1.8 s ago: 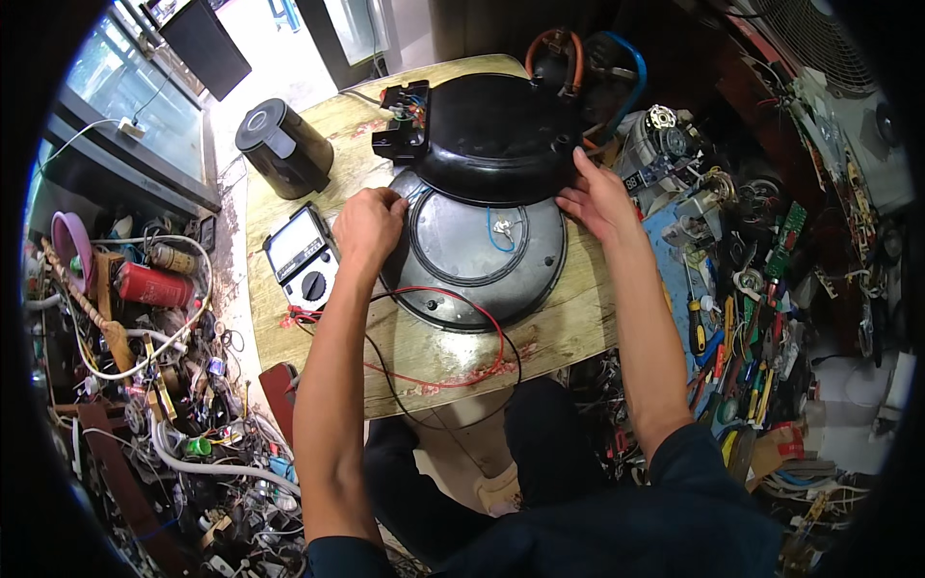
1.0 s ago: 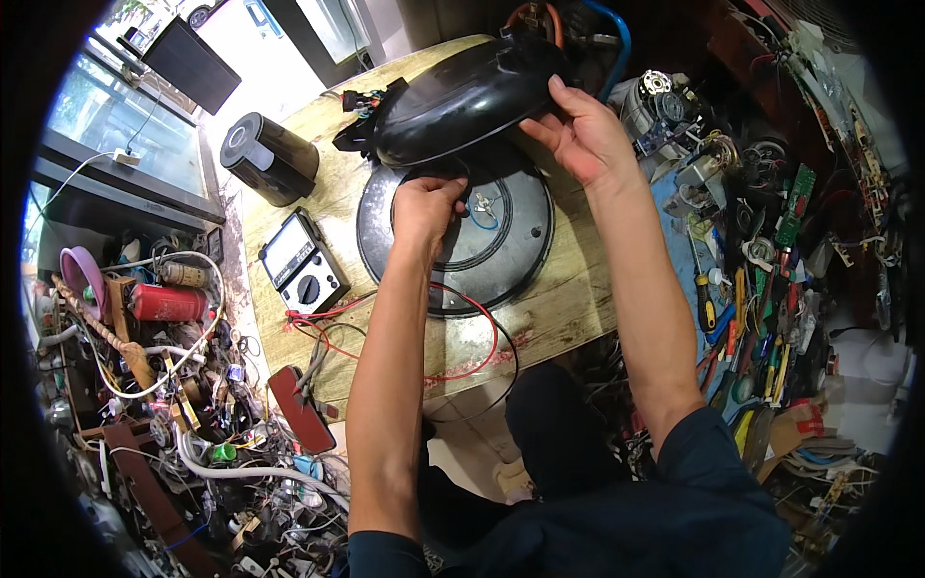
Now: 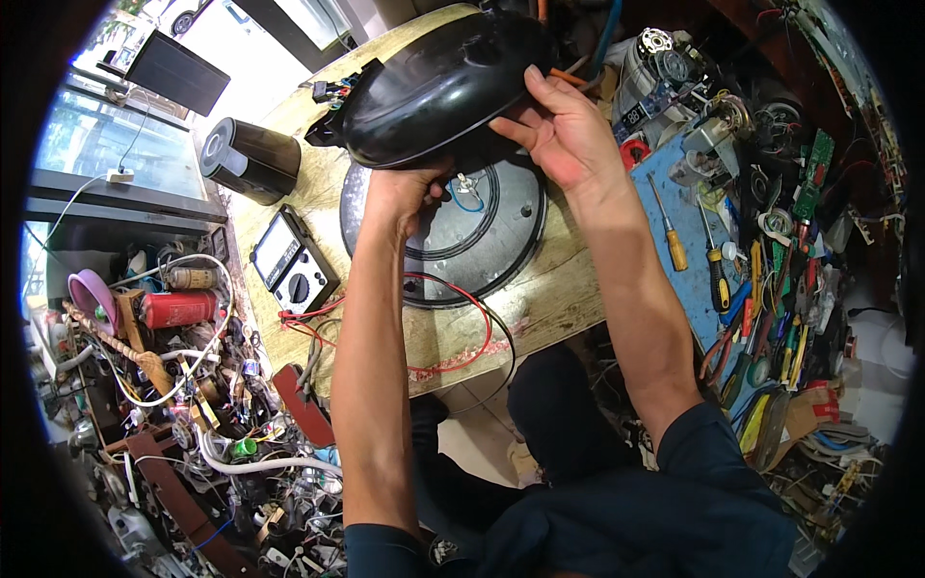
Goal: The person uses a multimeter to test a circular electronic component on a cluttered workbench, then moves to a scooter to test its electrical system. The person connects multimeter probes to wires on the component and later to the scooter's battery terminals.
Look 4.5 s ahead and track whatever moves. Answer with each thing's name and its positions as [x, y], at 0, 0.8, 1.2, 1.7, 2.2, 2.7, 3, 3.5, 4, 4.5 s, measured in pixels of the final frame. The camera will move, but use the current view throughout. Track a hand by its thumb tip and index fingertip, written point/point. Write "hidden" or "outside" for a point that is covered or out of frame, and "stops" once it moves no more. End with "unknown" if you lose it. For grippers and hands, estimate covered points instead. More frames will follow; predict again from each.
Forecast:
black electric griddle body: [445, 91] [444, 95] [446, 96] [446, 95] [448, 98] [448, 98] [450, 99] [450, 114] [438, 152] [431, 157]
left hand: [451, 165]/[443, 154] [456, 170]/[448, 159] [457, 170]/[450, 164] [453, 168]/[449, 161] [453, 171]/[449, 166] [456, 172]/[450, 170] [459, 179]/[454, 177] [426, 255]/[421, 242] [378, 292]/[377, 279] [371, 271]/[350, 261]
right hand: [534, 69]/[523, 75] [536, 81]/[523, 89] [538, 82]/[527, 88] [534, 77]/[521, 84] [537, 78]/[524, 85] [535, 84]/[526, 89] [537, 86]/[528, 91] [543, 123]/[529, 127] [552, 218]/[549, 235] [525, 106]/[523, 132]

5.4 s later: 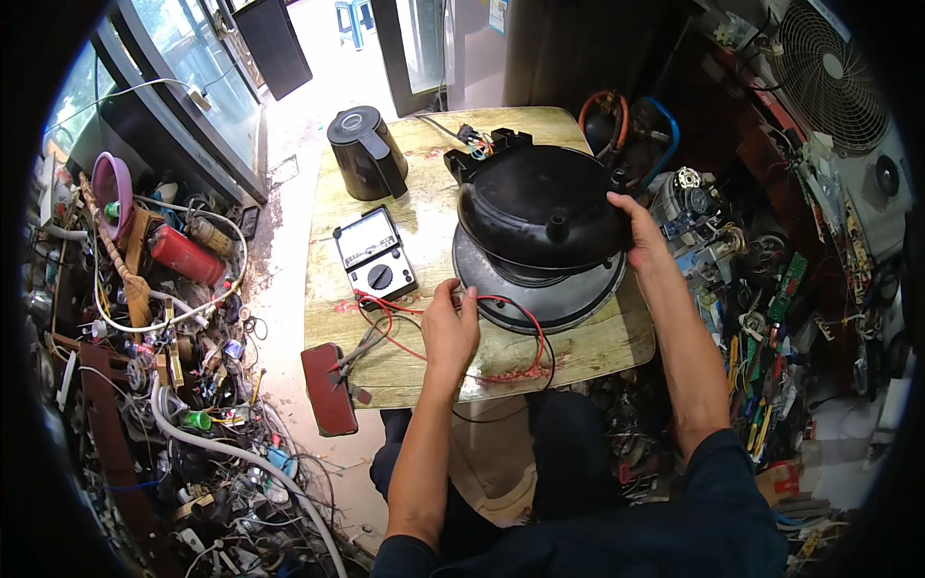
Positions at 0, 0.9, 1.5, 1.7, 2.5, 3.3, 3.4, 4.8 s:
black electric griddle body: [542, 205] [538, 146] [472, 262] [470, 265] [516, 267] [544, 268] stops
round grey metal heating plate with wires: [536, 280] [521, 181] [536, 239] [533, 243] [560, 240] [567, 269] stops
left hand: [472, 290]/[459, 288] [464, 351]/[436, 345] [387, 298]/[415, 282] [412, 301]/[409, 284] [468, 302]/[463, 288] [500, 330]/[524, 335] [499, 329]/[524, 337] [500, 344]/[506, 354]
right hand: [610, 195]/[599, 197] [570, 163]/[601, 131] [501, 337]/[505, 316] [490, 353]/[504, 324] [645, 264]/[634, 268] [646, 308]/[637, 306] [645, 310]/[637, 309] [601, 228]/[596, 219]

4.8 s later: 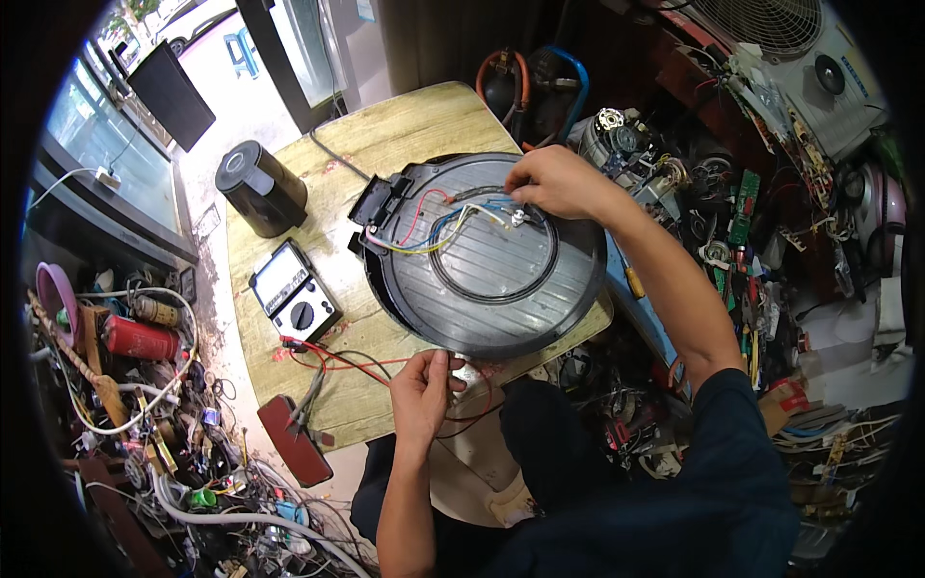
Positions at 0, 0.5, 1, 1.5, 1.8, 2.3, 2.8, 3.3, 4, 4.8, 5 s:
black power cord with plug: [337, 156] [337, 156] [337, 156] [337, 156] [337, 156] [337, 156] [337, 156] [337, 156] [344, 136] [179, 212] [172, 533]
left hand: [442, 353]/[453, 359] [444, 352]/[455, 358] [445, 354]/[456, 360] [446, 358]/[448, 358] [455, 363]/[447, 357] [498, 367]/[496, 358] [504, 361]/[494, 352] [522, 347]/[513, 340] [446, 366]/[433, 356] [311, 379]/[336, 353] [291, 407]/[347, 375]
right hand: [518, 199]/[511, 190] [510, 205]/[508, 197] [499, 205]/[503, 195] [494, 204]/[501, 196] [494, 205]/[501, 198] [495, 208]/[501, 200] [507, 209]/[513, 202] [398, 152]/[417, 145] [298, 127]/[308, 119] unknown

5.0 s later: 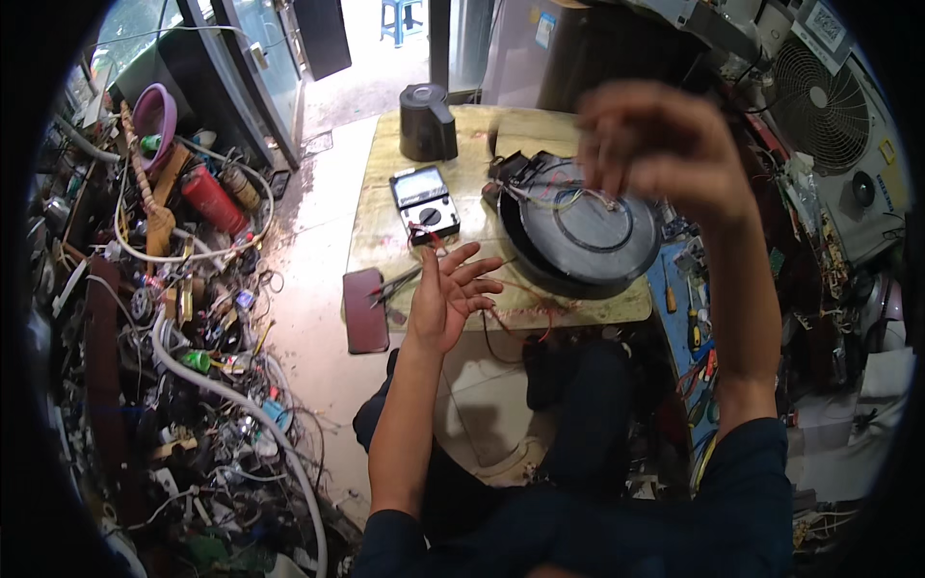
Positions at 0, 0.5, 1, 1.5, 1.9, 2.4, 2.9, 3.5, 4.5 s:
black power cord with plug: [494, 144] [333, 369] [470, 378] [410, 384] [477, 386] [485, 358] [491, 359] [492, 359] [495, 343]
pair of multimeter probes with red and black leads: [395, 285] [395, 285] [404, 281] [429, 285] [461, 300] [549, 318] [537, 342] [542, 339] [552, 326]
left hand: [426, 248]/[476, 248] [348, 352]/[369, 347] [492, 391]/[482, 380] [411, 408]/[434, 395] [469, 393]/[493, 390] [491, 375]/[494, 349] [498, 373]/[497, 349] [502, 372]/[501, 342] [499, 357]/[500, 330]
right hand: [634, 190]/[584, 131] [514, 405]/[522, 396] [405, 263]/[419, 289] [422, 274]/[423, 279] [448, 315]/[452, 307] [551, 303]/[534, 302] [533, 329]/[519, 333] [538, 324]/[523, 333] [542, 316]/[533, 312]

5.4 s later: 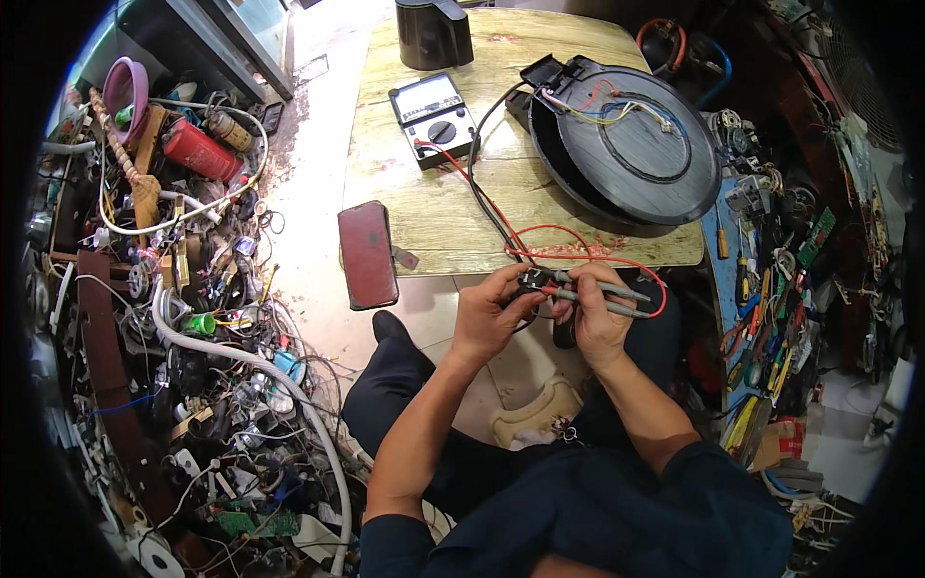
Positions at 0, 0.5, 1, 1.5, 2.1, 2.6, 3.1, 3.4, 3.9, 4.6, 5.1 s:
black power cord with plug: [532, 282] [534, 277] [529, 268] [518, 257] [514, 254] [512, 249] [461, 227] [449, 231] [431, 237] [467, 249] [479, 252]
pair of multimeter probes with red and black leads: [596, 295] [598, 287] [589, 288] [574, 288] [573, 282] [574, 260] [447, 118] [442, 114] [444, 132] [542, 250] [544, 243]
left hand: [537, 296]/[530, 267] [541, 292]/[529, 263] [531, 283]/[518, 262] [524, 269]/[507, 256] [523, 267]/[504, 253] [518, 261]/[499, 245] [467, 232]/[464, 232] [454, 235]/[452, 235] [439, 241]/[436, 240] [481, 256]/[459, 245] [491, 258]/[471, 244]
right hand: [585, 279]/[572, 273] [585, 270]/[573, 268] [576, 269]/[564, 266] [563, 266]/[549, 261] [555, 263]/[545, 258] [562, 240]/[546, 241] [426, 131]/[449, 137] [434, 137]/[445, 137] [423, 139]/[440, 152] [533, 238]/[523, 234] [536, 227]/[523, 234]

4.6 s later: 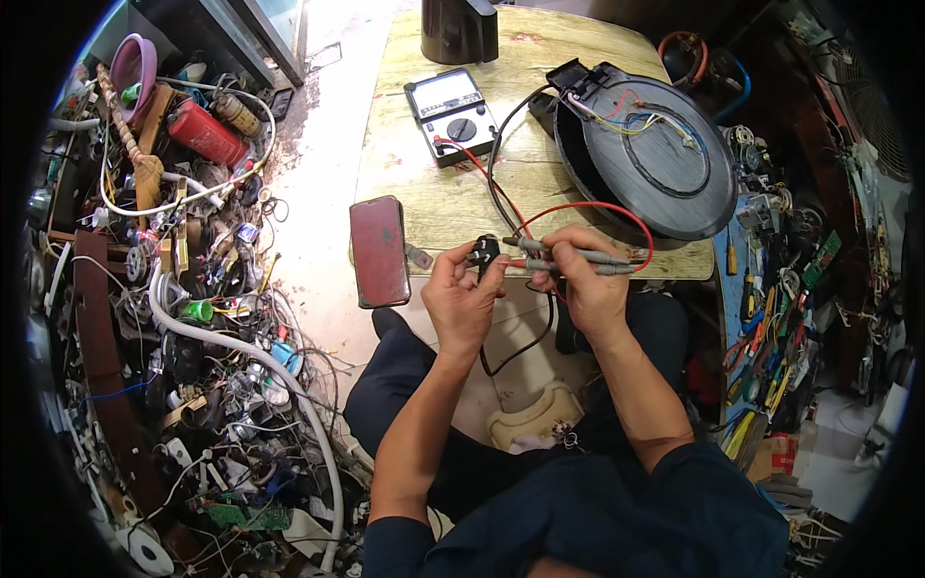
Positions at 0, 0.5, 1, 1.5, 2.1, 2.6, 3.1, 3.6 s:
black power cord with plug: [486, 251] [497, 252] [502, 250] [511, 242] [538, 231] [549, 222] [547, 207] [536, 204]
pair of multimeter probes with red and black leads: [567, 259] [568, 252] [572, 253] [607, 306] [628, 308] [629, 302] [638, 309] [694, 348]
left hand: [500, 260]/[476, 247] [509, 262]/[489, 246] [514, 264]/[492, 247] [497, 261]/[489, 247] [493, 256]/[489, 240] [503, 252]/[495, 233] [503, 235]/[487, 213] [491, 222]/[473, 202]
right hand: [558, 246]/[548, 241] [561, 235]/[546, 241] [574, 236]/[556, 245] [591, 293]/[580, 313] [641, 278]/[628, 258] [644, 271]/[631, 245] [643, 285]/[626, 267] [711, 328]/[686, 340]

